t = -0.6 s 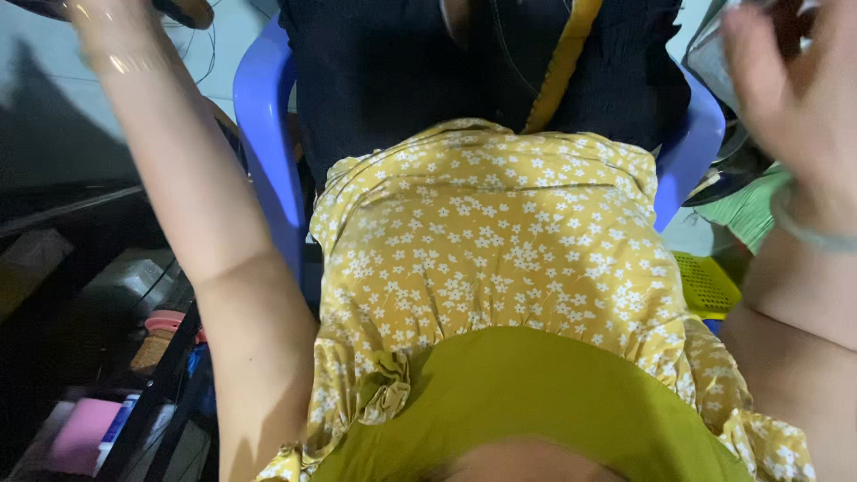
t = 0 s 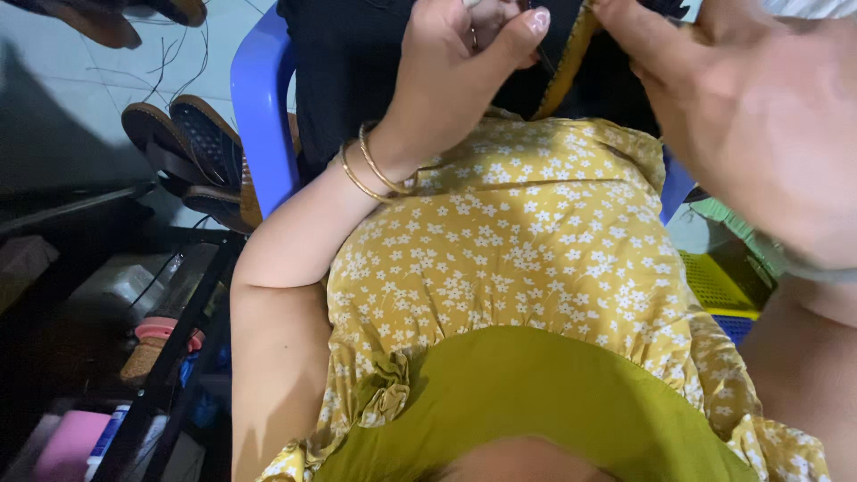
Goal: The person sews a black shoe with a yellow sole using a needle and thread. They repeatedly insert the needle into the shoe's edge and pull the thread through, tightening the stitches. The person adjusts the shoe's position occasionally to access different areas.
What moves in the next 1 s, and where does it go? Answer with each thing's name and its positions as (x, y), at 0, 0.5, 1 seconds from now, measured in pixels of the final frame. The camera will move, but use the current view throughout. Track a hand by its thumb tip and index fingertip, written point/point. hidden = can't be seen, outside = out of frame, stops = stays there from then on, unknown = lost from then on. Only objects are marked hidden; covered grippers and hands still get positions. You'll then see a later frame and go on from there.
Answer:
left hand: (540, 24)/(518, 51) (486, 16)/(457, 34) (513, 53)/(504, 55)
right hand: (654, 53)/(612, 1) (594, 50)/(614, 27) (599, 58)/(625, 24)

